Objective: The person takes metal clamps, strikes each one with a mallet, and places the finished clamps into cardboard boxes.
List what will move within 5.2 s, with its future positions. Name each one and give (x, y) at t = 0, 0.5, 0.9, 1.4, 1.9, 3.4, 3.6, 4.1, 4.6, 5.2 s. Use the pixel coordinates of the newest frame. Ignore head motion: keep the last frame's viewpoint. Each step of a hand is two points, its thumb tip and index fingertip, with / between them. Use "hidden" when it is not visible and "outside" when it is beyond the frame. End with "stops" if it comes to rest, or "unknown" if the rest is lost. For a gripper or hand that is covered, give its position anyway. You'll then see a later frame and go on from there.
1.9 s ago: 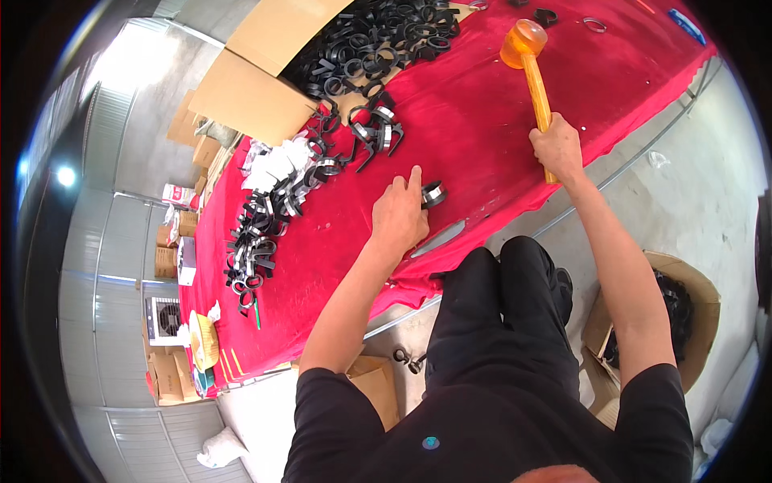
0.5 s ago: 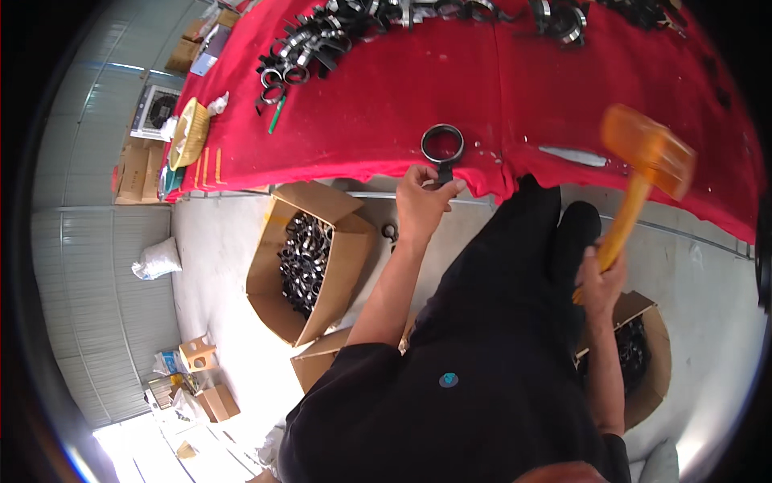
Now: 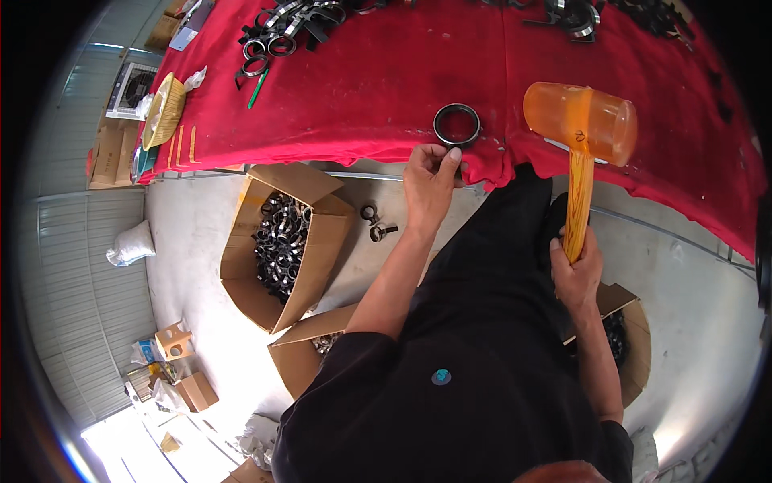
orange mallet with wooden handle: (581, 163) (560, 148) (567, 151) (519, 133) (534, 109) (558, 65) (680, 107) (667, 121) (648, 114) (691, 98)
black and silver ring clamp: (457, 129) (465, 124) (469, 125) (477, 128) (460, 134) (456, 127) (456, 125) (486, 137) (429, 135) hidden
left hand: (460, 154)/(448, 153) (467, 158)/(461, 163) (472, 157)/(463, 167) (480, 161)/(472, 168) (464, 161)/(456, 170) (452, 157)/(447, 164) (456, 160)/(454, 154) (483, 178)/(480, 163) (428, 185)/(424, 180) (281, 155)/(265, 146)
right hand: (554, 241)/(564, 235) (556, 233)/(567, 226) (565, 223)/(577, 210) (566, 207)/(571, 184) (570, 202)/(576, 180) (592, 185)/(599, 168) (612, 200)/(620, 198) (609, 210)/(618, 207) (605, 204)/(611, 198) (665, 149)/(667, 151)

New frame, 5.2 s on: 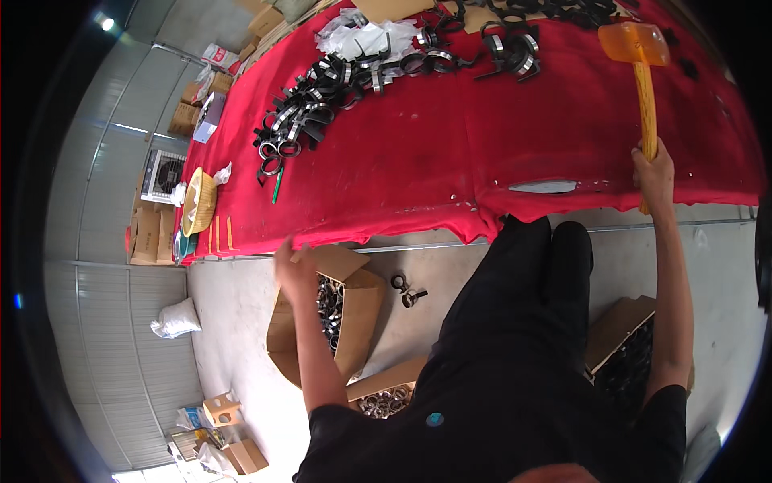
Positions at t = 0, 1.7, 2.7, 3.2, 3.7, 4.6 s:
orange mallet with wooden handle: (643, 80) (523, 206) (471, 106) (484, 129) (489, 146) (602, 97)
left hand: (304, 244)/(291, 237) (458, 227)/(466, 230) (460, 225)/(464, 233) (461, 229)/(466, 234) (456, 224)/(464, 231) (462, 131)/(440, 108)
right hand: (635, 147)/(638, 148) (537, 277)/(549, 267) (535, 196)/(537, 177) (542, 210)/(542, 197) (549, 220)/(544, 202) (616, 161)/(621, 158)

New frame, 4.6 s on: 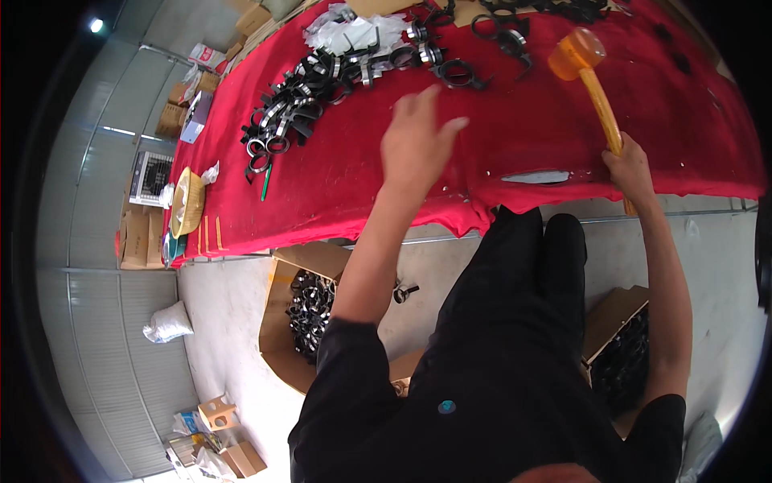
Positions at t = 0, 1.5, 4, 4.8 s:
orange mallet with wooden handle: (592, 87) (516, 187) (623, 86) (635, 98)
black and silver ring clamp: (458, 75) (440, 184) (301, 291) hidden
left hand: (452, 122)/(429, 99) (451, 218)/(460, 222) (316, 294)/(296, 291) (441, 77)/(434, 89)
right hand: (607, 150)/(612, 147) (527, 259)/(541, 250) (619, 157)/(624, 156) (623, 151)/(625, 155)

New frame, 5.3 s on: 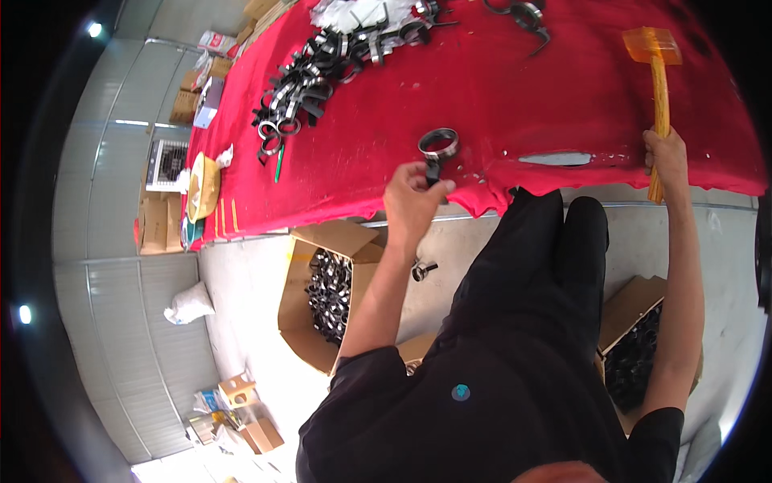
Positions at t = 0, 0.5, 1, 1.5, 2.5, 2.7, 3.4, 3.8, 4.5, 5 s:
orange mallet with wooden handle: (659, 77) (604, 148) (561, 155) (572, 49) (518, 47) (511, 130) (643, 63) (653, 70) (673, 129) (662, 93)
black and silver ring clamp: (438, 150) (452, 169) (454, 168) (454, 169) (457, 168) (453, 171) hidden hidden hidden hidden
black and silver ring clamp: (528, 19) (528, 19) (528, 19) (528, 19) (528, 19) (528, 19) (528, 19) (528, 19) (482, 113) (474, 152)
left hand: (448, 184)/(425, 170) (477, 200)/(470, 201) (471, 195)/(476, 204) (477, 194)/(476, 206) (479, 198)/(478, 210) (477, 196)/(477, 207) (314, 282)/(298, 280) (496, 82)/(476, 70) (504, 146)/(498, 144) (484, 186)/(492, 189)
right hand: (646, 132)/(649, 135) (581, 238)/(588, 230) (569, 246)/(582, 237) (584, 183)/(593, 175) (575, 170)/(579, 150) (574, 195)/(573, 177) (638, 129)/(642, 128) (642, 123)/(644, 126) (660, 108)/(663, 114) (631, 166)/(637, 157)

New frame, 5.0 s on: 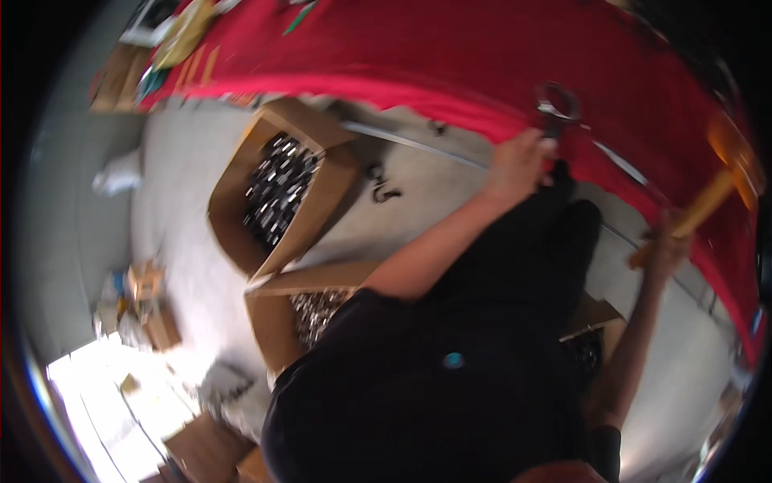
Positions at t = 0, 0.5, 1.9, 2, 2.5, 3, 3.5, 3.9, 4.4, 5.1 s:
orange mallet with wooden handle: (718, 190) (622, 172) hidden (691, 125) (608, 96) (600, 108) (700, 133) (696, 140) stops
black and silver ring clamp: (556, 109) (549, 109) (538, 113) (548, 114) (553, 118) (536, 113) (325, 130) hidden hidden hidden
black and silver ring clamp: outside outside outside outside outside outside outside outside outside (509, 103)
left hand: (548, 144)/(550, 151) (537, 141)/(541, 152) (528, 150)/(528, 159) (536, 150)/(535, 162) (540, 153)/(540, 163) (527, 150)/(528, 160) (331, 162)/(325, 157) (404, 48)/(397, 23) outside (489, 144)/(490, 143)
right hand: (664, 214)/(670, 210) (592, 244)/(601, 243) (664, 196)/(674, 193) (645, 190)/(660, 181) (639, 187)/(641, 166) (634, 192)/(636, 180) (672, 182)/(675, 181) (670, 176)/(670, 177) stops

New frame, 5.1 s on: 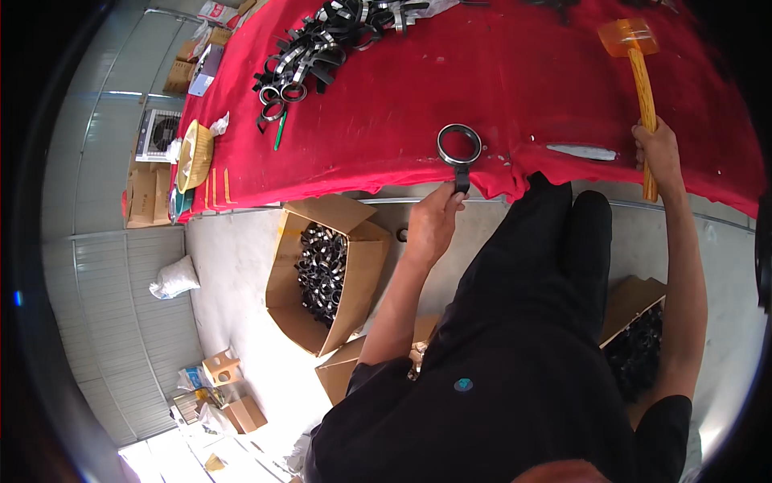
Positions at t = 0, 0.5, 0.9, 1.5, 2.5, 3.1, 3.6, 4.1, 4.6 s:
orange mallet with wooden handle: (638, 70) (583, 135) (600, 106) (564, 130) (542, 118) (631, 57) (647, 65) (642, 67) (639, 64)
black and silver ring clamp: (460, 149) (474, 145) (478, 146) (486, 143) (482, 147) hidden hidden hidden hidden
black and silver ring clamp: outside outside outside outside outside outside outside outside (441, 45)
left hand: (457, 193)/(459, 191) (476, 181)/(484, 186) (486, 182)/(489, 191) (494, 180)/(494, 191) (488, 184)/(491, 193) (327, 263)/(308, 257) (411, 62)/(401, 58) (468, 4)/(466, 17) (427, 56)/(415, 55)
right hand: (635, 126)/(638, 128) (579, 226)/(588, 216) (593, 212)/(608, 199) (593, 200)/(594, 176) (589, 198)/(590, 177) (632, 134)/(635, 126) (634, 123)/(637, 122) stops

